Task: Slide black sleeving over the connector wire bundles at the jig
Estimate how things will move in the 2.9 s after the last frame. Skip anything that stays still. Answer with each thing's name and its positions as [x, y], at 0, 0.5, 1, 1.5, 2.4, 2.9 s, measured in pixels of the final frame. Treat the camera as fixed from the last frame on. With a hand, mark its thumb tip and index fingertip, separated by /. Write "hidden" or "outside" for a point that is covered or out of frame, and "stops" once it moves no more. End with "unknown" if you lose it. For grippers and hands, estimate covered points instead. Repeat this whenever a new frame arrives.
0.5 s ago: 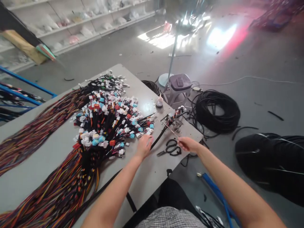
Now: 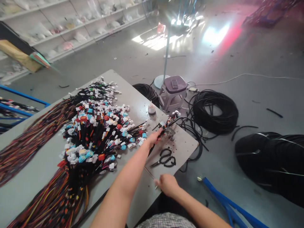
black scissors: [165, 159] [165, 159] [165, 159] [165, 159] [170, 163] [175, 157]
wire bundle with connectors: [167, 120] [173, 109] [175, 110] [174, 116] [169, 122] hidden
right hand: [158, 175]/[162, 180] [170, 104]/[173, 108] [170, 102]/[171, 112] [169, 112]/[168, 119] [178, 167]/[173, 163] [171, 153]/[171, 163]

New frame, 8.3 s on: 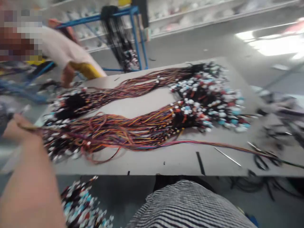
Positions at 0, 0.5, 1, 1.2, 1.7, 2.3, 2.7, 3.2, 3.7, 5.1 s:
L-shaped metal rod: [228, 157] [228, 157] [228, 157] [228, 157] [219, 149] [259, 156] [294, 147] [284, 134] [278, 134] [276, 129]
wire bundle with connectors: outside outside outside outside [292, 124] [296, 124] [300, 124] [294, 125] hidden [294, 121]

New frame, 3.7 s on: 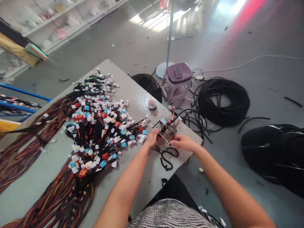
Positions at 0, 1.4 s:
long black sleeving tube: [183, 112] [176, 115]
right hand: [169, 135]/[169, 136] [177, 117]/[173, 117]

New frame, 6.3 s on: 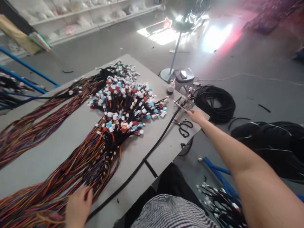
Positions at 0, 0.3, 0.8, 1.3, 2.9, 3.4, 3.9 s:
L-shaped metal rod: [182, 107] [181, 112] [178, 120] [176, 127] stops
wire bundle with connectors: [184, 101] [184, 101] [183, 98] [201, 85] [183, 98] stops
long black sleeving tube: [190, 101] [190, 101] [190, 101] hidden hidden hidden [247, 97]
left hand: [102, 179]/[104, 178] [165, 118]/[165, 121] [183, 95]/[184, 105] [188, 98]/[183, 106] [183, 98]/[179, 107] stops
right hand: [187, 112]/[188, 116] [192, 128]/[193, 131] [192, 100]/[190, 102] [201, 71]/[200, 75] unknown

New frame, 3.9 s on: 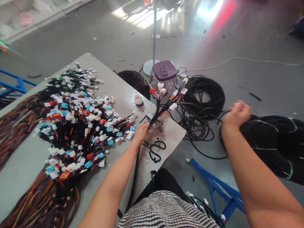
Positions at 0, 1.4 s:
black scissors: [155, 149] [161, 157]
wire bundle with connectors: [156, 114] [147, 124]
long black sleeving tube: [225, 114] [174, 111]
left hand: [149, 121]/[149, 130] [143, 125]/[147, 134]
right hand: [218, 102]/[214, 101] [160, 160]/[164, 157]

